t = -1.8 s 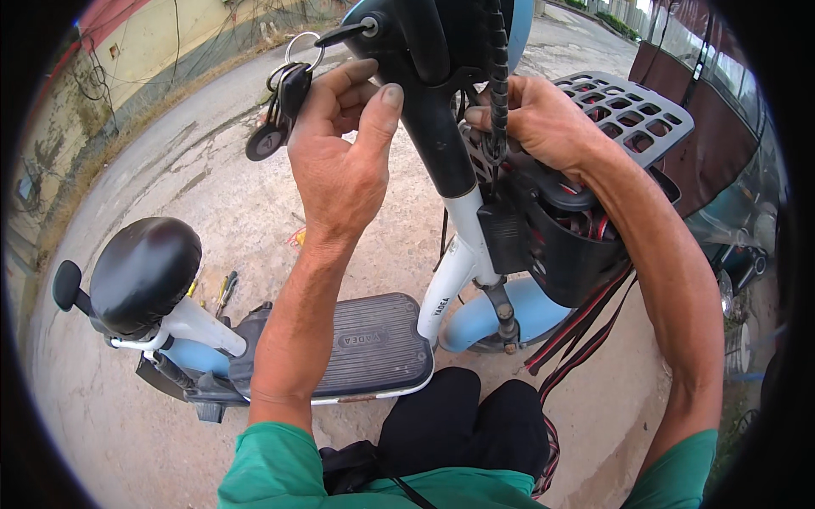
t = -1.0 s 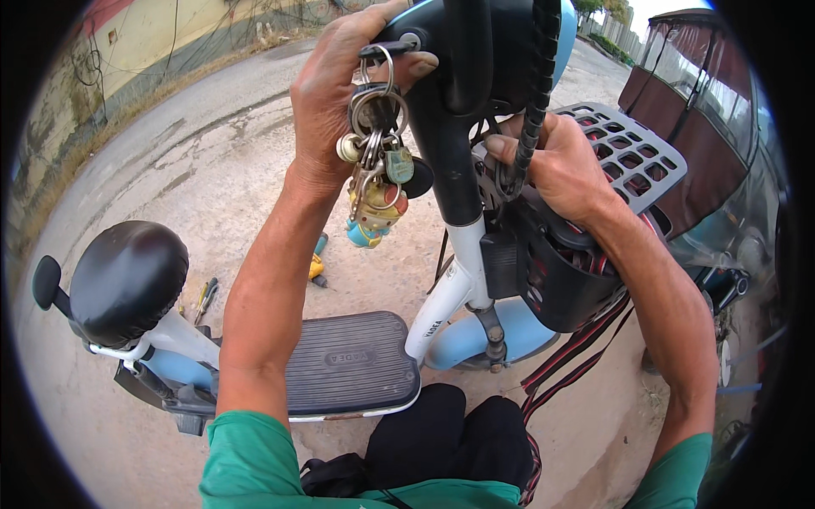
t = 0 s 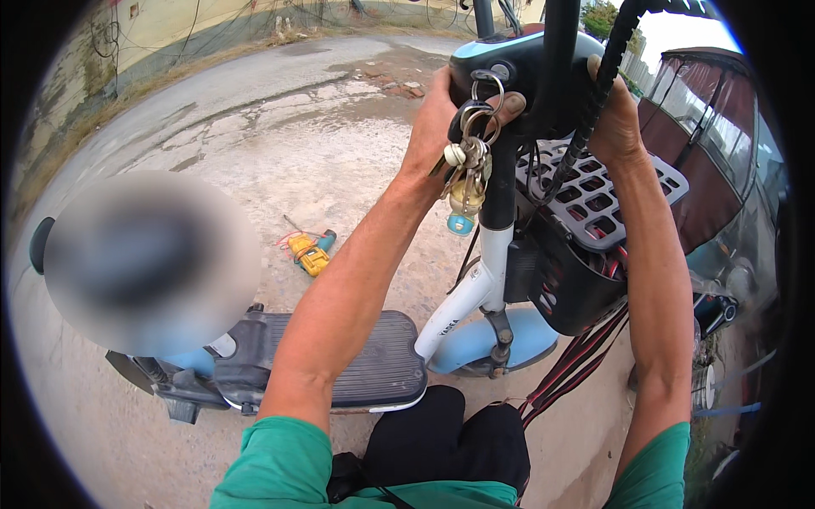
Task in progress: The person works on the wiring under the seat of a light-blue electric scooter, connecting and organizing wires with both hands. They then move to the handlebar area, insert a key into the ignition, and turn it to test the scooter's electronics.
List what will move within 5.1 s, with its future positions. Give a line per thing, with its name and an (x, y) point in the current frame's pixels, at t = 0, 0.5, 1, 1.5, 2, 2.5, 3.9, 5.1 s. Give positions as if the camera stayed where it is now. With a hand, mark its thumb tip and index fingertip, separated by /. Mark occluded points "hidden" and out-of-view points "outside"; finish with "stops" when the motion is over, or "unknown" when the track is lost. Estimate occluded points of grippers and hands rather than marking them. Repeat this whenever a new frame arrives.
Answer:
black and light-blue scooter headlight housing: (525, 83) (527, 82) (527, 77) (531, 85) (532, 80) (552, 74) (521, 57) (531, 54)
left hand: (526, 104)/(478, 77) (526, 117)/(474, 71) (512, 70)/(473, 28) (482, 42)/(482, 38) (471, 42)/(467, 40) (442, 42)/(443, 41) (421, 20)/(415, 18) (418, 30)/(409, 35)
right hand: (596, 62)/(550, 51) (597, 58)/(554, 46) (600, 68)/(548, 47) (597, 29)/(540, 28) (606, 50)/(546, 33) (634, 91)/(558, 32) (547, 71)/(510, 22) (580, 81)/(518, 36)

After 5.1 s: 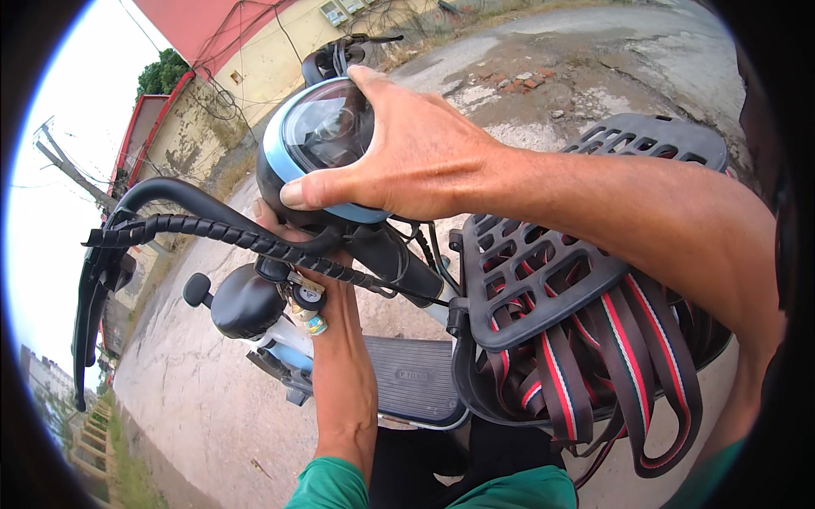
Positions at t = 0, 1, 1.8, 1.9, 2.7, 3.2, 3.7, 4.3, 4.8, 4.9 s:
black and light-blue scooter headlight housing: (325, 155) (337, 161) (322, 169) (329, 168) (343, 203) (354, 200) (366, 189) (382, 144) (409, 120) (413, 112)
left hand: (262, 199)/(290, 174) (259, 204)/(284, 188) (281, 204)/(289, 201) (265, 201)/(288, 198) (341, 226)/(364, 194) (420, 215)/(424, 211) (425, 213)/(419, 206) (439, 210)/(448, 221) (444, 209)/(444, 200) (442, 207)/(442, 199)
right hand: (308, 196)/(360, 101) (286, 182)/(350, 86) (298, 204)/(346, 115) (302, 203)/(357, 104) (273, 246)/(314, 170) (288, 206)/(324, 113) (311, 135)/(333, 126) (357, 53)/(356, 97) (393, 37)/(380, 74) (400, 29)/(382, 66)

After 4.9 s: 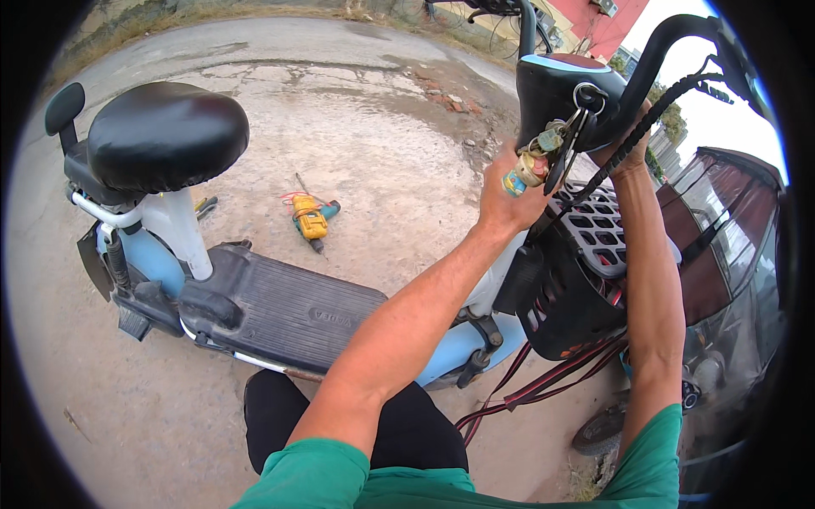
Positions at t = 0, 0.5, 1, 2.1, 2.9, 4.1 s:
left hand: (552, 167)/(541, 160) (553, 176)/(542, 166) (558, 185)/(539, 168) (557, 188)/(537, 168) (573, 106)/(566, 57) (548, 47)/(543, 32)
right hand: (636, 89)/(599, 75) (650, 84)/(586, 63) (661, 111)/(609, 80) (634, 97)/(612, 94) (631, 92)/(586, 75) (626, 71)/(571, 58)

